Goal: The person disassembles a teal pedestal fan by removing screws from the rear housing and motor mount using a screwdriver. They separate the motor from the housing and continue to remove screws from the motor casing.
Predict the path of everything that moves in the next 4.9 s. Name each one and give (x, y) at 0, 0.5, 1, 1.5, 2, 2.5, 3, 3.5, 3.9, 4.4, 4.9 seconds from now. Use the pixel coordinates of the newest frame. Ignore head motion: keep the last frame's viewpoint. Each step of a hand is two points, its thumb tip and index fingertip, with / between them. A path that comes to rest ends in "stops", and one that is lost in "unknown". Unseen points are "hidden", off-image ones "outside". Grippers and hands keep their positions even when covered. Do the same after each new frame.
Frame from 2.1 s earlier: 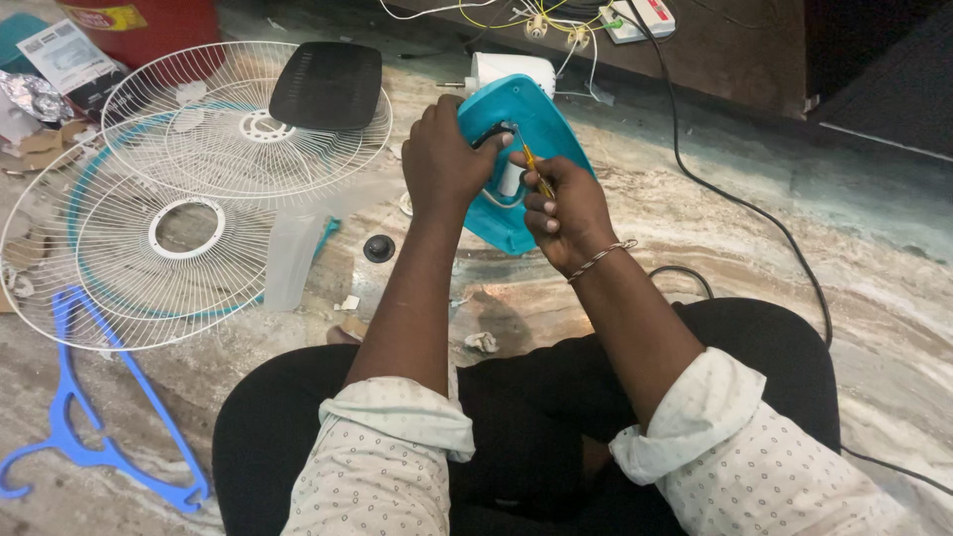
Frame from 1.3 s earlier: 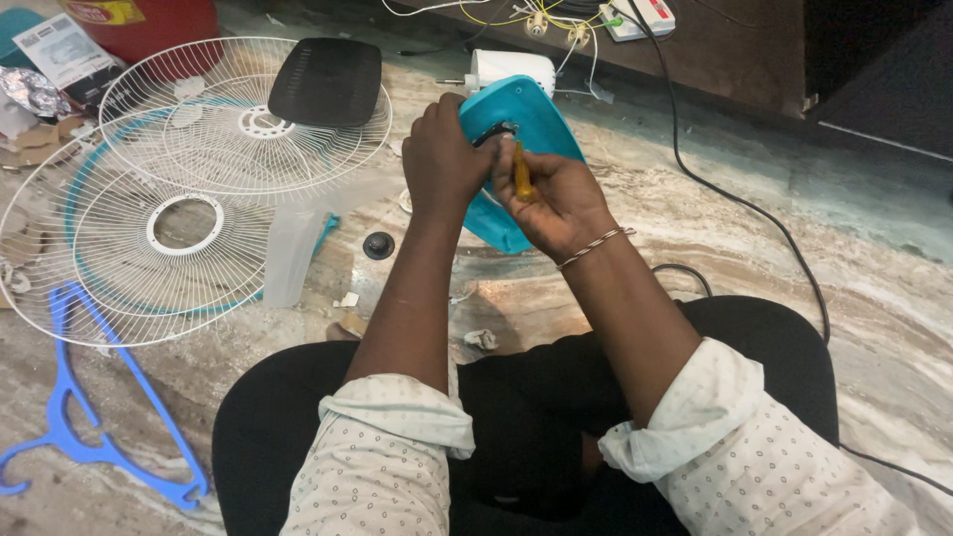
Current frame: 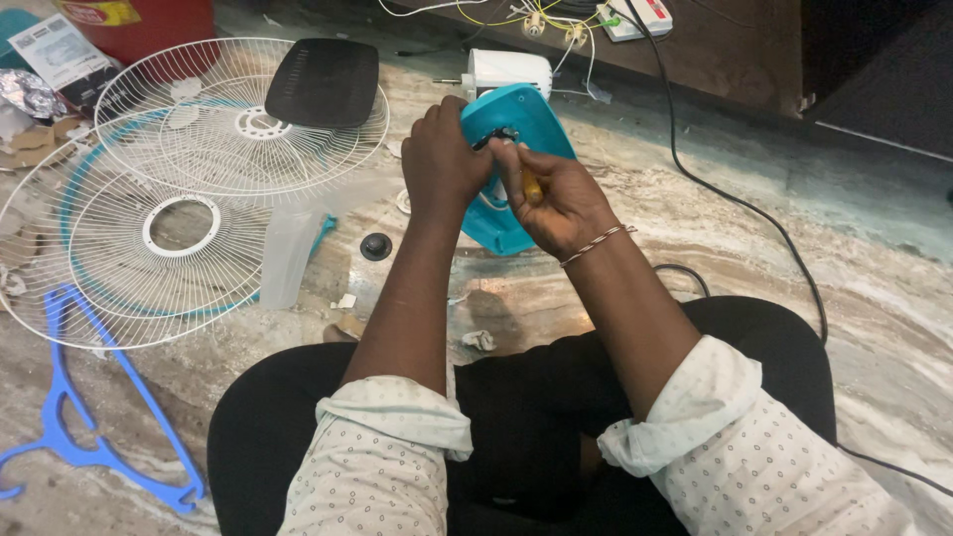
teal fan body with white motor: (518, 152) (518, 153) (516, 154) (518, 153) (520, 155) (515, 165) (503, 178) stops
yellow screwdriver: (529, 179) (528, 173) (539, 184) (524, 182) (540, 184) (570, 152) (560, 161) (563, 169) stops
black switch block with white buttons: (493, 137) (495, 140) (495, 139) (494, 137) (498, 140) (496, 145) (488, 166) hidden hidden hidden hidden
left hand: (497, 144)/(465, 113) (505, 145)/(467, 115) (505, 148)/(469, 116) (511, 145)/(468, 115) (509, 148)/(472, 115) (513, 156)/(474, 119) (500, 177)/(474, 122) (511, 180)/(504, 174) (507, 164)/(494, 165) (524, 175)/(497, 166) (514, 168)/(494, 164)
right hand: (529, 150)/(511, 151) (535, 149)/(522, 153) (537, 152)/(514, 152) (532, 155)/(513, 153) (533, 154)/(508, 146) (540, 149)/(552, 160) (544, 170)/(549, 158) stops

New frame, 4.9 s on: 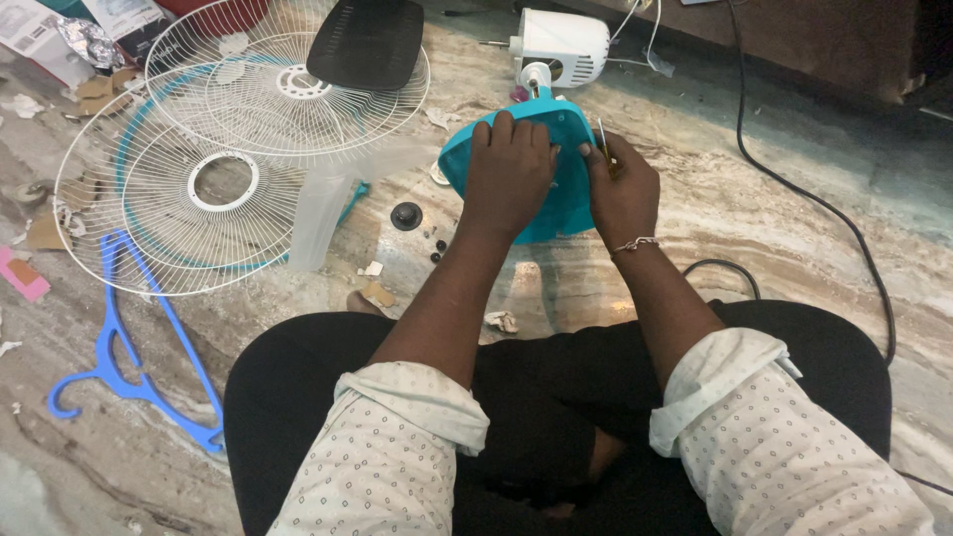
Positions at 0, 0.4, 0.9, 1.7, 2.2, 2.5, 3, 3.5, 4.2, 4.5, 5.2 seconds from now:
teal fan body with white motor: (551, 156) (548, 156) (529, 161) (528, 160) (535, 150) (542, 127) (535, 101) (537, 93) stops
yellow screwdriver: (608, 152) (608, 155) (614, 150) (615, 153) (627, 134) (648, 101) (664, 74) (578, 126) (578, 155) (581, 155) (588, 156)
black switch block with white buttons: hidden hidden (520, 152) (518, 153) (527, 138) (532, 106) (526, 64) (526, 59) stops
left hand: (556, 147)/(535, 142) (554, 163)/(534, 159) (444, 217)/(443, 205) (443, 207)/(444, 209) (490, 199)/(486, 182) (522, 150)/(501, 122) (543, 117)/(481, 120) (542, 112)/(487, 116) stops
right hand: (584, 148)/(593, 132) (588, 149)/(594, 133) (590, 147)/(598, 133) (591, 148)/(599, 134) (604, 120)/(611, 137) (617, 87)/(623, 113) (624, 67)/(624, 77) (575, 144)/(581, 99) (577, 150)/(570, 114) (581, 148)/(573, 114) (591, 147)/(581, 120)

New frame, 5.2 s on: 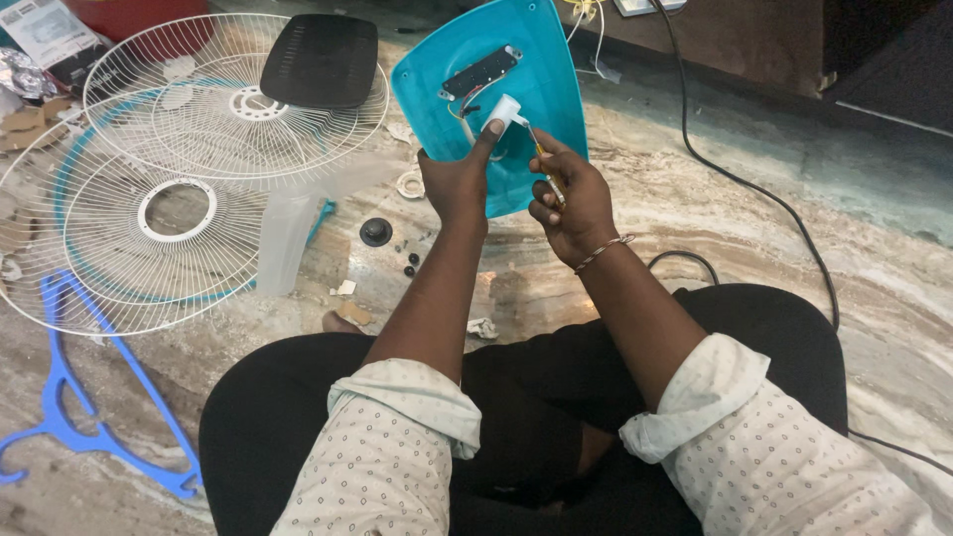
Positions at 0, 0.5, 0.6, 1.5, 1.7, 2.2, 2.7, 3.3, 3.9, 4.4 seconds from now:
yellow screwdriver: (546, 168) (552, 171) (552, 171) (529, 147) (529, 145) (535, 150) (524, 138) (531, 137) (530, 153) (525, 165)
right hand: (549, 160)/(537, 134) (554, 155)/(529, 134) (555, 154)/(530, 136) (528, 144)/(523, 135) (524, 155)/(526, 135) (545, 131)/(516, 128) (515, 139)/(512, 141) (530, 129)/(533, 133) (540, 117)/(517, 123) (528, 134)/(514, 128)

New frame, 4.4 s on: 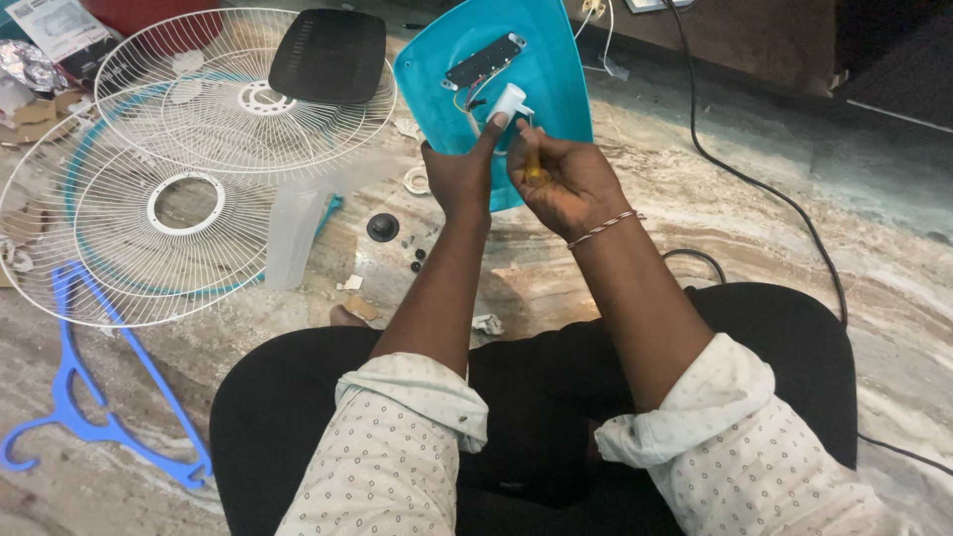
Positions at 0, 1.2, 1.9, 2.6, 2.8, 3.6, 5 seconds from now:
yellow screwdriver: (533, 162) (562, 165) (515, 173) (542, 173) (563, 127) (568, 118) (563, 135)
left hand: (504, 119)/(454, 127) (503, 120)/(451, 125) (503, 121)/(455, 132) (502, 119)/(453, 127) (504, 119)/(451, 125) (510, 122)/(456, 131) (498, 133)/(486, 131)
right hand: (537, 131)/(522, 126) (553, 139)/(522, 122) (526, 136)/(503, 128) (524, 124)/(520, 139) (534, 123)/(537, 143) (532, 120)/(545, 130) (540, 140)/(548, 128)

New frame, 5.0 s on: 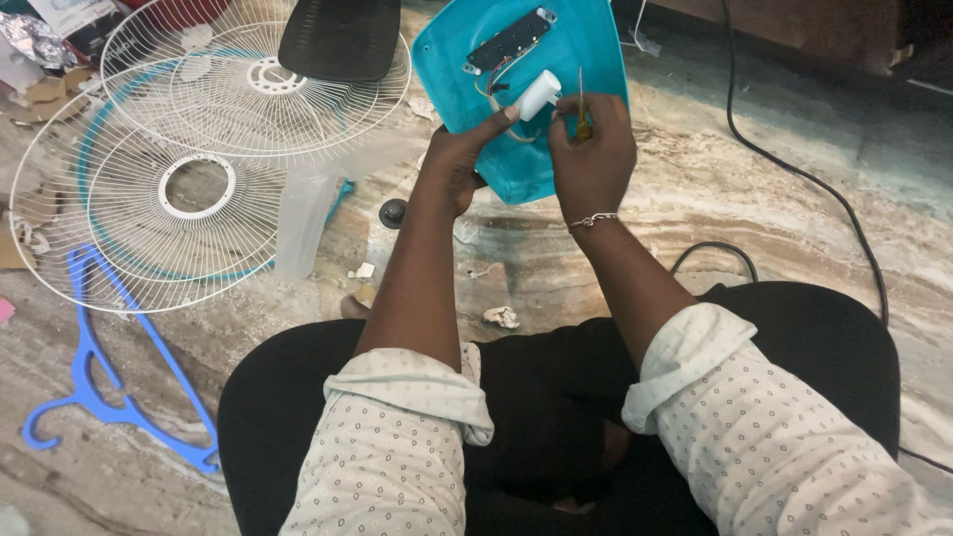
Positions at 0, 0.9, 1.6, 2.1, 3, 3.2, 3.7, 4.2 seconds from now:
teal fan body with white motor: (523, 86) (527, 99) (534, 110) (533, 105) (520, 104) (534, 131) (544, 135) (565, 137)
yellow screwdriver: (582, 116) (484, 251) hidden hidden hidden (521, 245) stops
black switch block with white buttons: (509, 42) (512, 58) (520, 74) (519, 71) (505, 88) (523, 117) (536, 126) (560, 130)
left hand: (512, 115)/(500, 112) (498, 125)/(496, 120) (507, 139)/(503, 135) (507, 134)/(503, 128) (493, 143)/(488, 135) (511, 167)/(507, 161) (521, 189)/(519, 172) (534, 193)/(530, 174)
right hand: (557, 121)/(566, 109) (470, 257)/(478, 251) (466, 223)/(465, 223) (483, 244)/(475, 231) (502, 247)/(492, 235) (530, 176)/(537, 157) (519, 163)/(582, 100) (538, 130)/(596, 99)

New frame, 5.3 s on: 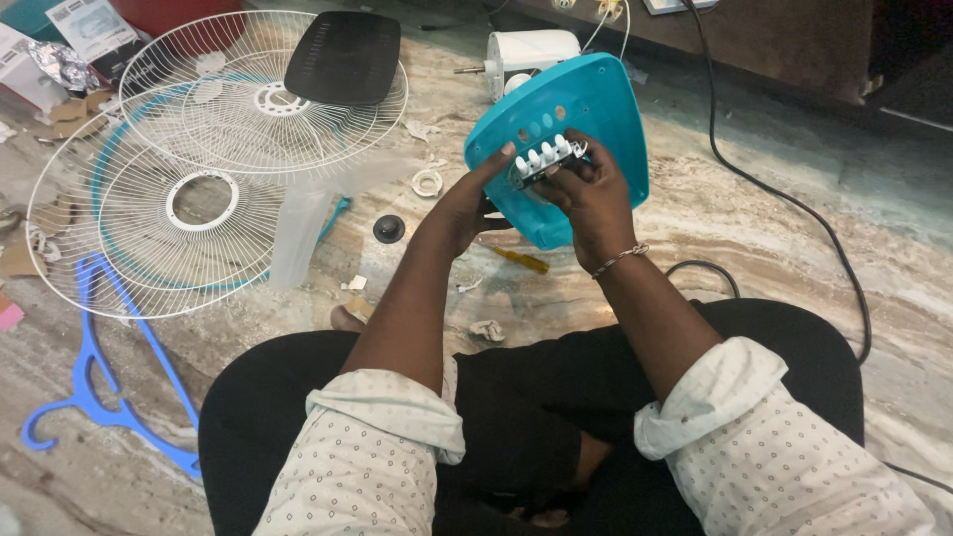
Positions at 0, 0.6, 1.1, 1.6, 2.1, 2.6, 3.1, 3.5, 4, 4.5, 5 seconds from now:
teal fan body with white motor: (560, 143) (561, 132) (562, 141) (564, 140) (577, 131) (610, 129) (643, 126) (659, 127) (661, 130) (676, 142) (674, 140)
black switch block with white buttons: (548, 159) (552, 159) (537, 153) (541, 153) (559, 152) (575, 157) hidden hidden hidden (691, 234) hidden
left hand: (507, 149)/(514, 165) (519, 166)/(512, 166) (501, 147)/(515, 162) (513, 158)/(517, 165) (535, 172)/(535, 174) (581, 208)/(585, 184) (583, 219)/(591, 188) (581, 212)/(583, 192) (569, 217)/(575, 199) (558, 204)/(575, 190) (519, 121)/(516, 95)
right hand: (550, 168)/(566, 134) (553, 166)/(565, 139) (538, 171)/(557, 138) (541, 169)/(563, 139) (531, 160)/(600, 113) (518, 178)/(594, 113) (625, 160)/(668, 126) (658, 153)/(701, 130) (674, 148)/(743, 118) (590, 159)/(610, 99) (605, 140)/(641, 89)

